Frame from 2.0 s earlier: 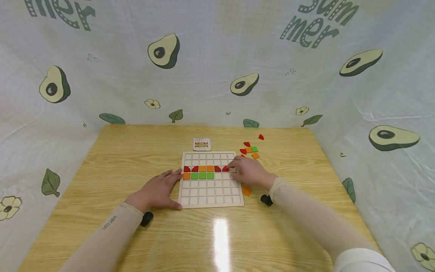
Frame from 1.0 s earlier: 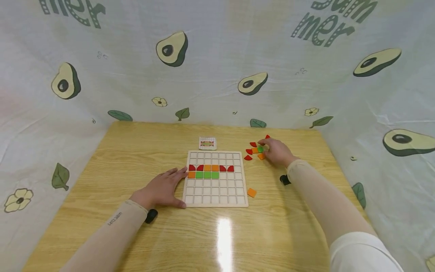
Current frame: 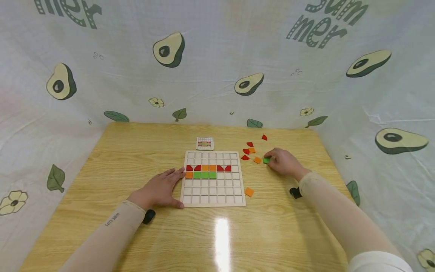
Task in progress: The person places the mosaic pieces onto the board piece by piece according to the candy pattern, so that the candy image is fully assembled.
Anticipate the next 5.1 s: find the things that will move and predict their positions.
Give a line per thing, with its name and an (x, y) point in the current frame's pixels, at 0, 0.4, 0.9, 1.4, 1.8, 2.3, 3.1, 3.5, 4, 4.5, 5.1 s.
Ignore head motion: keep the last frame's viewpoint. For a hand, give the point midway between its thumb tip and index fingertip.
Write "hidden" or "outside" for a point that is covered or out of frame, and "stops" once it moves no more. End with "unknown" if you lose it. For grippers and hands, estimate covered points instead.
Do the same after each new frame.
green square tile: (266, 160) (256, 166) (232, 170) (221, 173) stops
orange square tile: (249, 192) (249, 192) (249, 192) (249, 192) (249, 192) (249, 192) (250, 192) (250, 190) (251, 189) (229, 172) (228, 175)
right hand: (269, 161) (259, 168) (232, 172) (222, 174) (220, 176) (235, 179) (251, 196) (251, 194) (253, 191) (231, 174) (229, 177)

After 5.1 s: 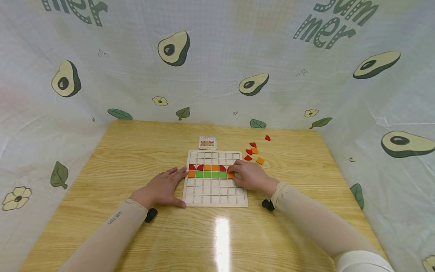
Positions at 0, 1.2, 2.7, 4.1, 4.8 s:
red quarter-circle tile: (248, 158) (248, 158) (251, 164) (251, 171) (252, 173)
right hand: (232, 177) (246, 177) (252, 167) (251, 174) (252, 175)

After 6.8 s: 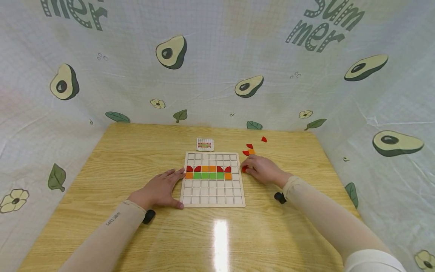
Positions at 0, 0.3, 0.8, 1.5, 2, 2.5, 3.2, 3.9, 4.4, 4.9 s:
red quarter-circle tile: (245, 169) (231, 168) (194, 181) (187, 183) stops
red quarter-circle tile: (246, 153) (246, 153) (246, 153) (246, 153) (246, 153) (246, 153) (246, 153) (247, 155) (250, 162) (250, 163)
right hand: (245, 171) (232, 169) (193, 182) (186, 186) (190, 183) (232, 176) (258, 165) (248, 157) (250, 164) (252, 166)

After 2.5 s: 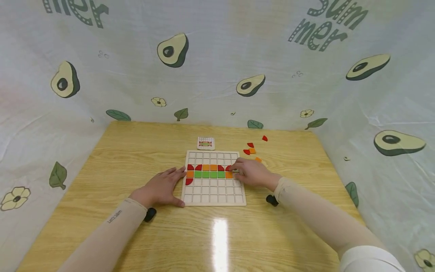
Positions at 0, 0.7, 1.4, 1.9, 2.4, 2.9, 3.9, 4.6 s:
red quarter-circle tile: (247, 152) (247, 152) (248, 154) (251, 161) (251, 162) (245, 165) (201, 178) (198, 182)
right hand: (233, 175) (259, 164) (248, 156) (251, 163) (253, 165) (247, 167) (201, 180) (197, 185)

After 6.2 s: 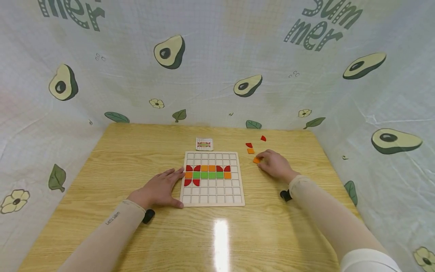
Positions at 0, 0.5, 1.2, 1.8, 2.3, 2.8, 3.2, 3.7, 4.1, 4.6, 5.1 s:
orange square tile: (257, 160) (256, 163) (223, 174) (204, 183) stops
orange square tile: (251, 151) (251, 151) (251, 151) (251, 151) (251, 151) (251, 151) (251, 151) (251, 151) (250, 153) (250, 158) (248, 161)
right hand: (259, 162) (259, 165) (224, 175) (204, 185) (205, 185) (213, 179) (238, 164) (251, 156) (252, 154) (252, 159) (249, 162)

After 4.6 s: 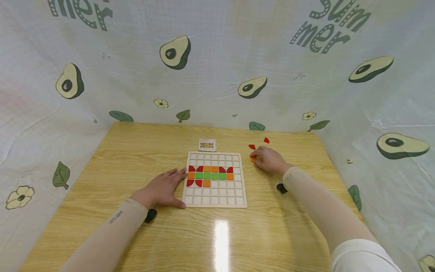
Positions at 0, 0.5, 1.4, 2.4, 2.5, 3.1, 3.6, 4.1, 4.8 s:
orange square tile: (254, 159) (251, 162) (216, 183) stops
right hand: (255, 160) (252, 164) (215, 184) (222, 179) (226, 176) (250, 159) (255, 149) (254, 149) (253, 153)

